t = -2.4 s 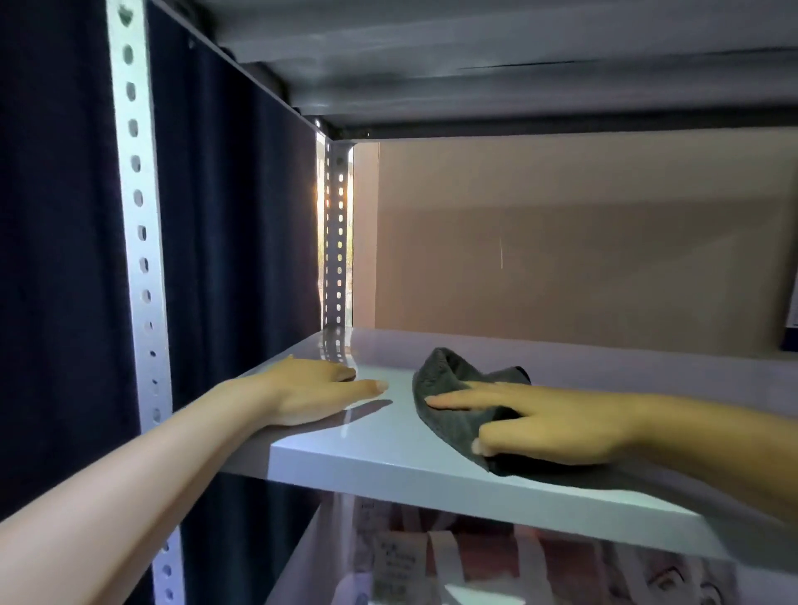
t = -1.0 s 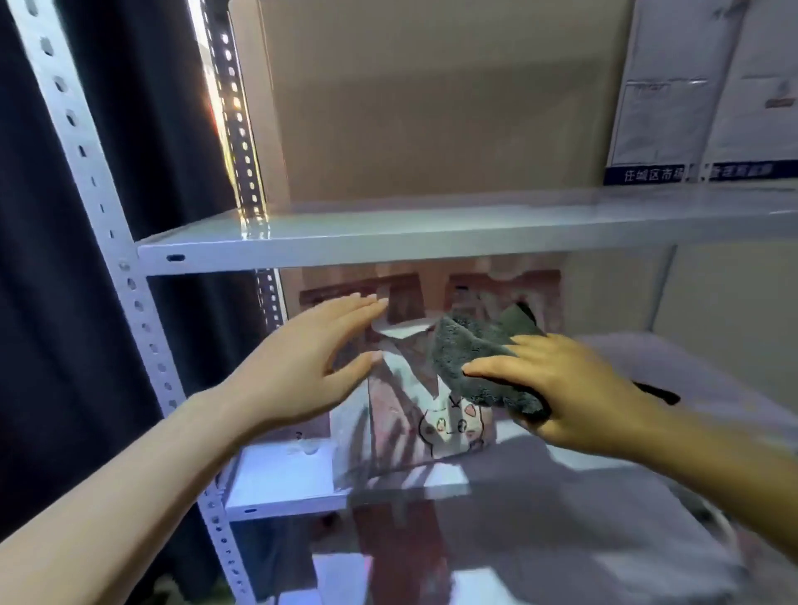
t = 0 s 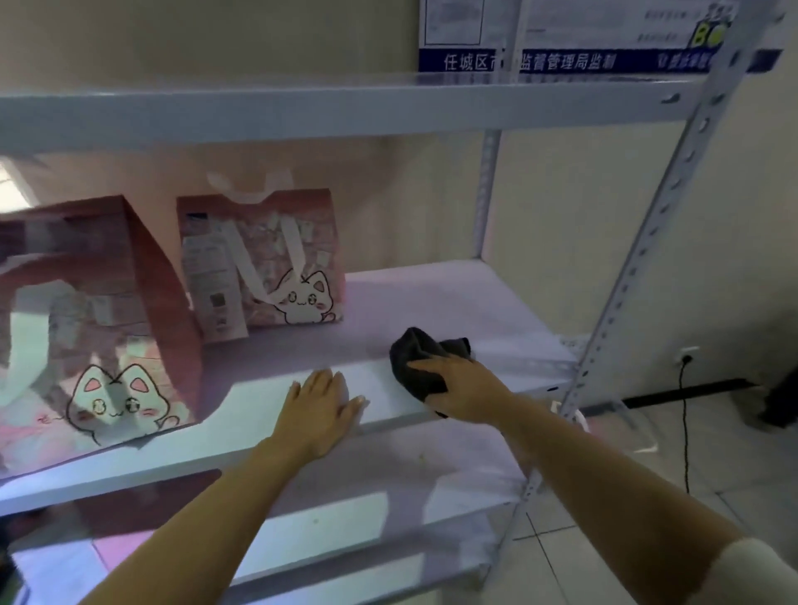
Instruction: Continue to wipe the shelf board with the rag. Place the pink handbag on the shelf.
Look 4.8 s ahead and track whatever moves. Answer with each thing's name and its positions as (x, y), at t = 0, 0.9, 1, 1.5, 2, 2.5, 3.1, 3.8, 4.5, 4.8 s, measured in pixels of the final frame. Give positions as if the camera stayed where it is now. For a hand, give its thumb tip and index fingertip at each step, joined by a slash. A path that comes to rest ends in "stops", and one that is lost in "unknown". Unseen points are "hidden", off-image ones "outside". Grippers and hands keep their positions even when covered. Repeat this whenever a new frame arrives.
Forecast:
dark gray rag: (425, 362) (500, 337) (507, 339) stops
plain pink handbag with white handles and a receipt: (135, 521) (135, 521) (135, 521) (135, 521) (135, 521) (135, 521) (121, 539) outside outside outside
left hand: (364, 396)/(338, 373) (375, 395)/(345, 362) (373, 403)/(344, 367) (223, 581)/(226, 509) outside/(6, 600) (19, 582)/outside (63, 559)/(27, 569) outside outside outside
right hand: (427, 398)/(407, 370) (472, 363)/(477, 326) (457, 377)/(460, 339) (291, 540)/(279, 479) outside/(155, 547) (165, 538)/(180, 501) (161, 535)/(185, 529) outside/(104, 579) outside outside/(132, 529)

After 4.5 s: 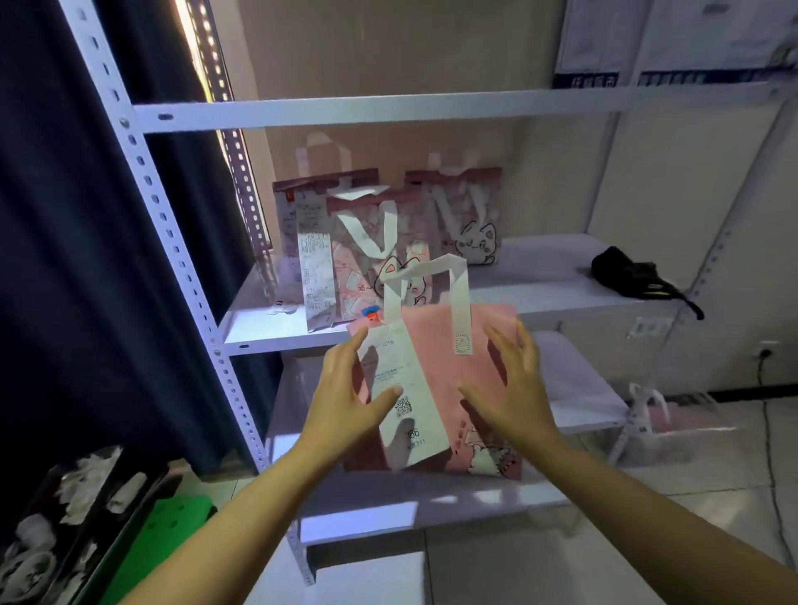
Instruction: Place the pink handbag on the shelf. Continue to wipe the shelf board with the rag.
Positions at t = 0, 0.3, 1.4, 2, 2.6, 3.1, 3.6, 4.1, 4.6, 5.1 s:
dark gray rag: (630, 276) (630, 276) (630, 276) (630, 276) (618, 278) (609, 276) (660, 371) (606, 375) (572, 405) (578, 377)
plain pink handbag with white handles and a receipt: (434, 392) (492, 322) (513, 247) (509, 244) (505, 242) (505, 242) (505, 242) (505, 242) hidden hidden
left hand: (397, 388)/(365, 323) (464, 311)/(434, 242) (487, 290)/(462, 234) (490, 314)/(493, 268) (575, 311)/(563, 280) (566, 343)/(557, 314) (564, 392)/(540, 380) (534, 409)/(507, 409) (509, 410)/(481, 383) (498, 412)/(466, 384)
right hand: (460, 384)/(486, 323) (523, 299)/(558, 246) (534, 263)/(551, 210) (553, 277)/(561, 227) (604, 285)/(606, 259) (628, 278)/(613, 269) (686, 349)/(661, 330) (623, 382)/(611, 362) (565, 407)/(558, 388) (566, 384)/(565, 371)

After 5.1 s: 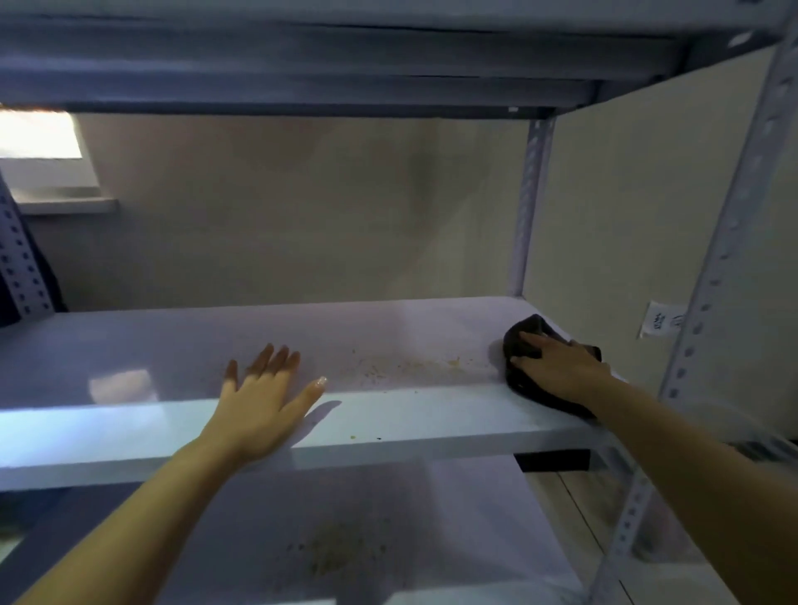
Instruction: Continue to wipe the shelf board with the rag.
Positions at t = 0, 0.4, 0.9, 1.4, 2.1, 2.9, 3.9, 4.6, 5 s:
dark gray rag: (546, 363) (480, 370) (462, 338) (488, 392) (442, 402) (373, 382) (438, 405) (361, 408) (304, 364)
left hand: (320, 387)/(296, 343) (319, 384)/(295, 339) (318, 384)/(292, 337) (317, 386)/(292, 343) (247, 379)/(223, 346) (224, 379)/(196, 381) (223, 381)/(199, 377) (220, 383)/(197, 390) (185, 378)/(169, 397)
right hand: (510, 354)/(514, 340) (447, 374)/(441, 350) (433, 337)/(433, 322) (472, 400)/(448, 371) (417, 400)/(407, 362) (374, 390)/(338, 373) (415, 398)/(412, 363) (340, 415)/(327, 376) (287, 373)/(284, 346)

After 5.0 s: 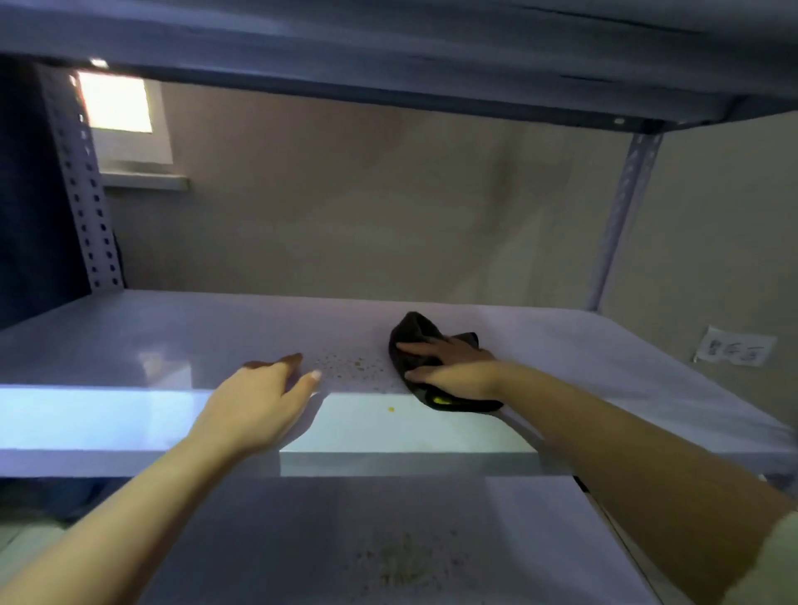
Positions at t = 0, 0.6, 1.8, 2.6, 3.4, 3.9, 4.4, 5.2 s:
dark gray rag: (436, 362) (427, 403) (384, 314) (327, 365) (265, 379) (234, 357) (196, 352) (106, 317)
left hand: (314, 367)/(291, 386) (300, 364)/(283, 346) (297, 364)/(279, 384) (182, 354)/(194, 350) (152, 359)/(149, 382) (99, 355)/(107, 366) (55, 360)/(61, 341) (39, 364)/(33, 359)
right hand: (407, 370)/(395, 341) (393, 416)/(368, 393) (358, 320)/(353, 299) (298, 392)/(281, 352) (229, 413)/(212, 368) (196, 380)/(181, 347) (157, 380)/(154, 340) (61, 336)/(71, 311)

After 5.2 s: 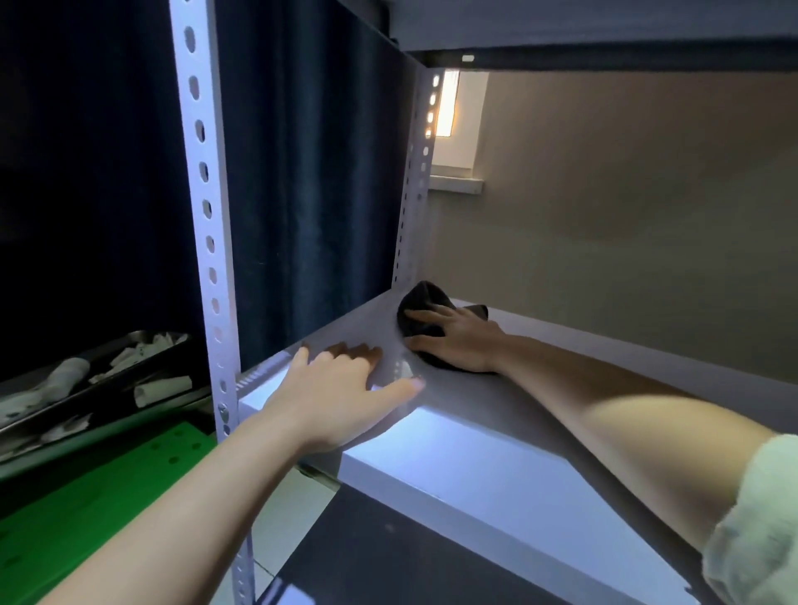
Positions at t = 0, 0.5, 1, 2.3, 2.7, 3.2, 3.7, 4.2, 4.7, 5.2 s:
dark gray rag: (436, 324) (477, 404) (452, 340) outside outside outside outside outside outside outside
left hand: (417, 376)/(385, 357) (432, 418)/(391, 350) (433, 419)/(394, 350) outside outside outside outside outside outside outside
right hand: (404, 338)/(402, 309) (464, 429)/(431, 371) (428, 355)/(416, 323) outside outside outside outside outside outside outside

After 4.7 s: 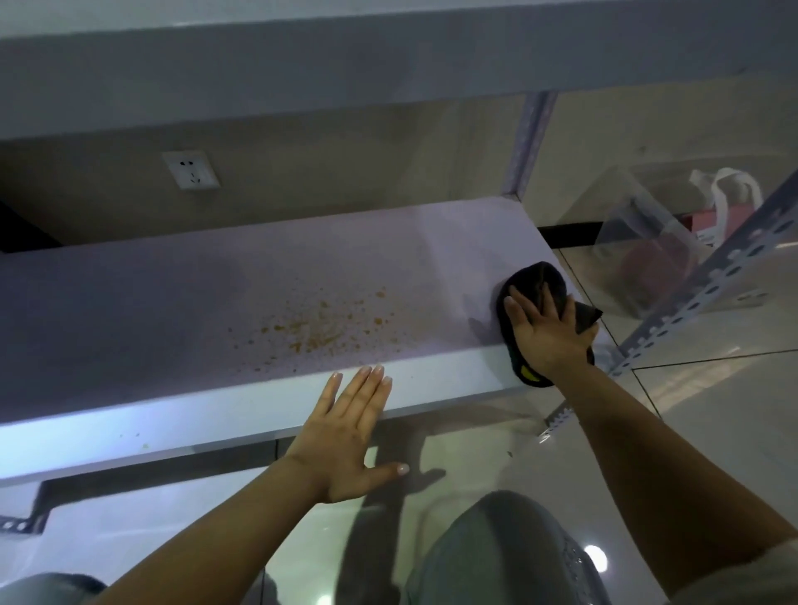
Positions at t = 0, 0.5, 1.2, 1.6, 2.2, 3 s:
dark gray rag: (544, 322) (481, 360) (438, 292) (391, 376) (395, 268) (318, 354)
left hand: (405, 460)/(386, 385) (301, 405)/(272, 368) (278, 403)/(235, 358) (272, 402)/(225, 349) (218, 391)/(193, 348) (221, 394)/(204, 355)
right hand: (506, 305)/(511, 289) (438, 358)/(457, 322) (406, 296)/(410, 270) (352, 385)/(363, 349) (363, 267)/(371, 247) (298, 371)/(291, 337)

